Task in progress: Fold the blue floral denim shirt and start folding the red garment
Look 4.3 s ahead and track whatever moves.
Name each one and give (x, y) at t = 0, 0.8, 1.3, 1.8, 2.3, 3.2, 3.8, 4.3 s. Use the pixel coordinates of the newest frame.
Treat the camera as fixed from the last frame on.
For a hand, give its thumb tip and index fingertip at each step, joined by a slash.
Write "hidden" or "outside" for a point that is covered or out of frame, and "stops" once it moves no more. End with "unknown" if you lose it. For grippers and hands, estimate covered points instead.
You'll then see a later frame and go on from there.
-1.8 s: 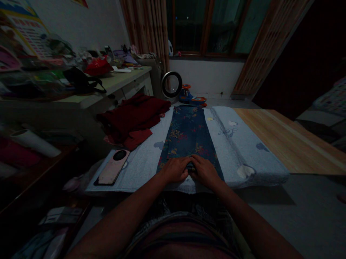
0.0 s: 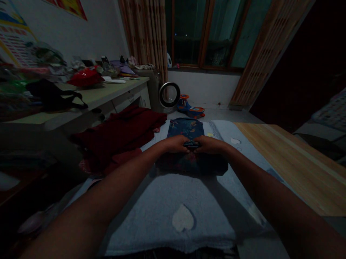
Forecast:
blue floral denim shirt: (188, 150) (187, 142) stops
left hand: (187, 152)/(190, 152) (184, 141)/(186, 141) (173, 135)/(170, 126) (171, 147)/(163, 140) (173, 143)/(168, 129) (190, 151)/(189, 141) (190, 151)/(189, 141) (186, 147)/(186, 140)
right hand: (196, 152)/(192, 150) (190, 146)/(189, 139) (186, 152)/(186, 144) (205, 148)/(211, 143) (205, 145)/(207, 138) (190, 145)/(192, 139) (191, 144)/(192, 138) (189, 144)/(189, 138)

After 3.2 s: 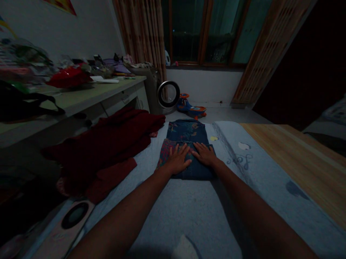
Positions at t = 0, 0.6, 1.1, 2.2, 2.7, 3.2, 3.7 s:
left hand: (192, 161)/(191, 147) (192, 161)/(190, 147) (188, 155)/(187, 146) (164, 171)/(172, 162) (160, 166)/(164, 155) (168, 169)/(169, 152) (169, 165)/(170, 147)
right hand: (192, 152)/(193, 144) (193, 151)/(194, 144) (190, 152)/(190, 144) (215, 176)/(207, 165) (219, 168)/(216, 156) (215, 163)/(211, 153) (210, 157)/(206, 151)

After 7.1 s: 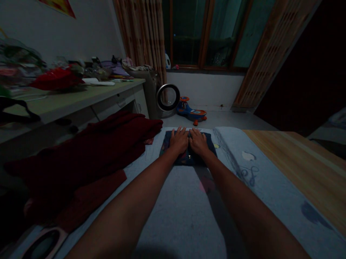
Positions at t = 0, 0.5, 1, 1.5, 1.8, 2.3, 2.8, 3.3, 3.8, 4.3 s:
blue floral denim shirt: (188, 149) (188, 149) (188, 149) (189, 148) (190, 153) (189, 212) (186, 220) (187, 214) (188, 208) (187, 214)
left hand: (187, 139)/(190, 133) (187, 143)/(183, 137) (180, 141)/(174, 135) (176, 142)/(175, 144) (172, 141)/(172, 139) (153, 192)/(156, 179) (173, 196)/(174, 178) (184, 197)/(183, 179) unknown
right hand: (191, 139)/(190, 131) (190, 141)/(192, 136) (201, 141)/(209, 138) (203, 143)/(206, 144) (209, 145)/(210, 142) (222, 197)/(221, 187) (197, 198)/(195, 180) (187, 194)/(192, 178) (212, 191)/(216, 178) (189, 191)/(189, 176)

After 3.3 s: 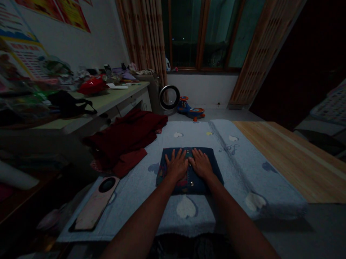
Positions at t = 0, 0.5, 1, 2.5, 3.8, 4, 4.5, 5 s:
blue floral denim shirt: (189, 170) (190, 170) (190, 170) (189, 170) (190, 171) (190, 171) (191, 164) (193, 137)
right hand: (189, 158)/(192, 151) (205, 158)/(209, 151) (190, 157)/(190, 150) (203, 157)/(207, 150) (210, 159)/(214, 152) (209, 158)/(214, 154) (212, 153)/(211, 149) (215, 143)/(215, 139)

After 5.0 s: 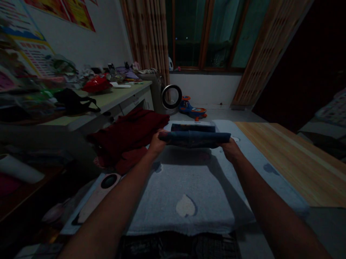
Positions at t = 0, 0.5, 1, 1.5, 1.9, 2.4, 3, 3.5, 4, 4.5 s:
blue floral denim shirt: (194, 137) (191, 169) (190, 169) (190, 168) (189, 169) (188, 169) (188, 168) (190, 170) stops
left hand: (172, 140)/(170, 135) (162, 178)/(167, 176) (175, 174)/(181, 169) (183, 173)/(188, 168) (196, 177)/(200, 168) (199, 183)/(201, 174) (197, 183)/(198, 165) (190, 170)/(188, 159) (185, 158)/(179, 150) (175, 154)/(169, 149)
right hand: (216, 143)/(216, 139) (228, 185)/(217, 177) (202, 173)/(197, 166) (203, 173)/(196, 165) (202, 170)/(198, 172) (197, 160)/(198, 152) (204, 155)/(209, 150) (191, 162)/(191, 153) stops

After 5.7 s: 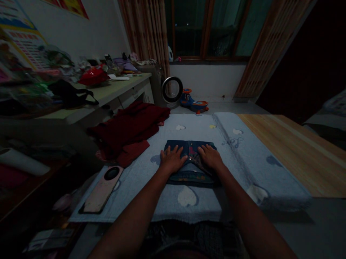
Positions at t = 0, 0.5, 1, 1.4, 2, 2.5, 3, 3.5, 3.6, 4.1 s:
left hand: (187, 155)/(183, 148) (192, 154)/(191, 145) (192, 154)/(191, 144) (189, 151)/(186, 143) (173, 158)/(170, 156) (172, 157)/(174, 150) (169, 142)/(169, 136) (167, 163)/(164, 161) (169, 164)/(167, 162) (183, 163)/(179, 156)
right hand: (198, 149)/(200, 148) (194, 149)/(195, 143) (199, 148)/(204, 142) (211, 150)/(216, 144) (210, 151)/(211, 154) (213, 151)/(213, 149) (213, 166)/(220, 158) (202, 142)/(203, 139) (197, 140)/(198, 140) (192, 140)/(196, 144)

